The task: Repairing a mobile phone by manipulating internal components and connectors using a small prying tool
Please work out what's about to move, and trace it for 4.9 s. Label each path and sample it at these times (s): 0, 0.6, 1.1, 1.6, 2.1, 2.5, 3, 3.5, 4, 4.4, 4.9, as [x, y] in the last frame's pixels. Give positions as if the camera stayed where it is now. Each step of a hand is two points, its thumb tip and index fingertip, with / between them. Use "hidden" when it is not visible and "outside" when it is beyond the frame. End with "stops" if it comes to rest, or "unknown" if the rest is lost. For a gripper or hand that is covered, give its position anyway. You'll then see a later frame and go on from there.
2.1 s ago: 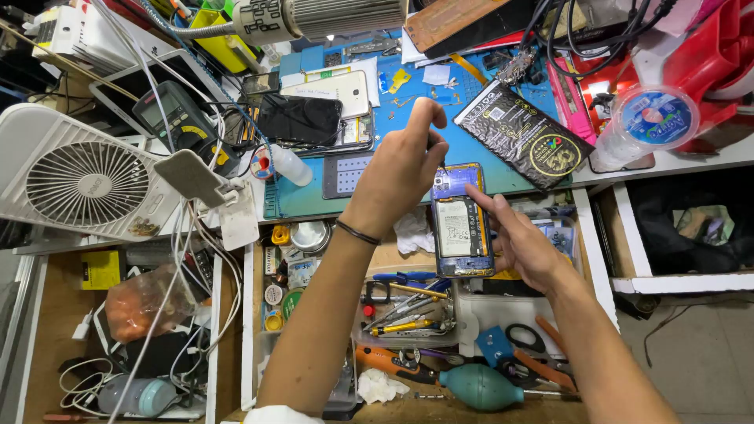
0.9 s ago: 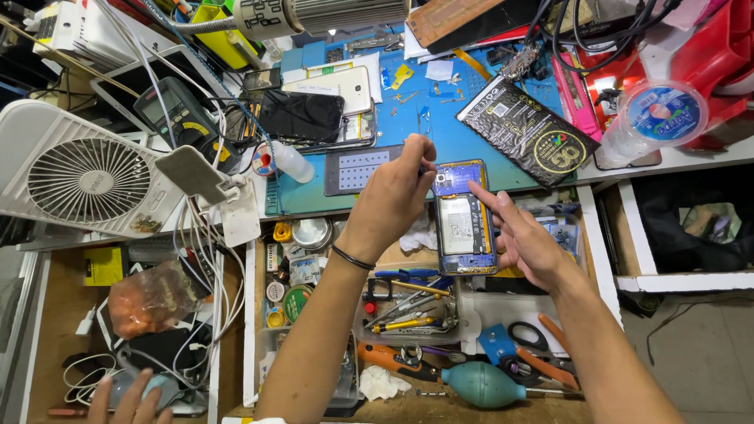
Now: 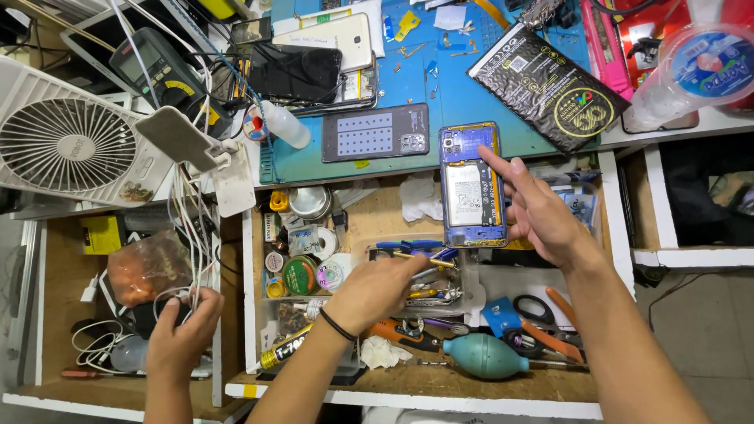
thin metal prying tweezers: hidden hidden hidden hidden hidden hidden [439, 231] [459, 250] [349, 186] [375, 184] [392, 181]
clear plastic tray of screwdrivers: [416, 280] [407, 229] stops
left hand: [398, 286]/[421, 271] [379, 204]/[384, 195] [383, 231]/[399, 214] [387, 222]/[394, 215] [427, 310]/[421, 310] [430, 302]/[424, 296] [447, 214]/[439, 203] [447, 228]/[480, 217] [366, 182]/[376, 168] [400, 172]/[406, 153] [413, 176]/[419, 169]
right hand: [515, 159]/[483, 148] [516, 158]/[483, 147] [515, 159]/[483, 149] [516, 158]/[484, 148] [516, 157]/[484, 146] [518, 158]/[482, 148] [510, 168]/[470, 186] [488, 194]/[473, 201] [487, 189]/[470, 176] [485, 186]/[468, 169] [479, 185]/[465, 166]

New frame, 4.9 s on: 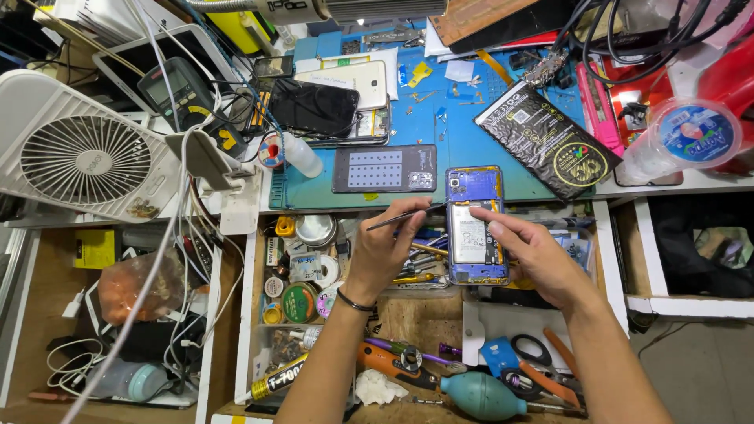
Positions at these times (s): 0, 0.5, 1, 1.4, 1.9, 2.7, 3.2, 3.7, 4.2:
thin metal prying tweezers: [404, 216] [402, 216] [403, 215] [406, 217] [403, 212] [401, 208] [415, 204] [401, 212] [406, 205]

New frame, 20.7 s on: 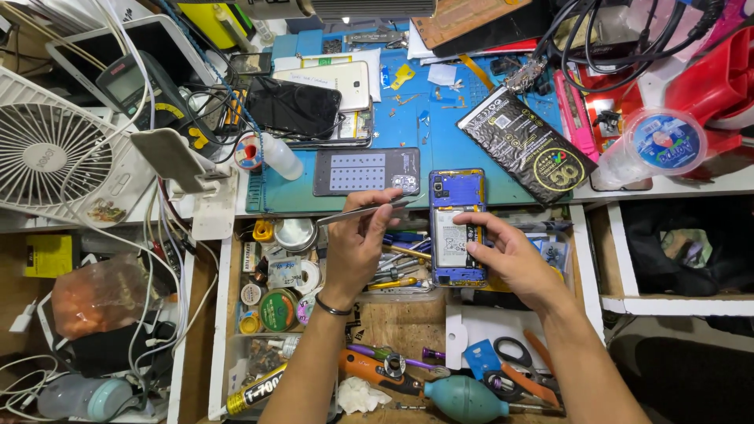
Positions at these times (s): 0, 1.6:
thin metal prying tweezers: [363, 211] [395, 224]
left hand: [389, 206]/[386, 202] [428, 233]/[419, 237]
right hand: [467, 244]/[455, 215] [475, 229]/[451, 224]

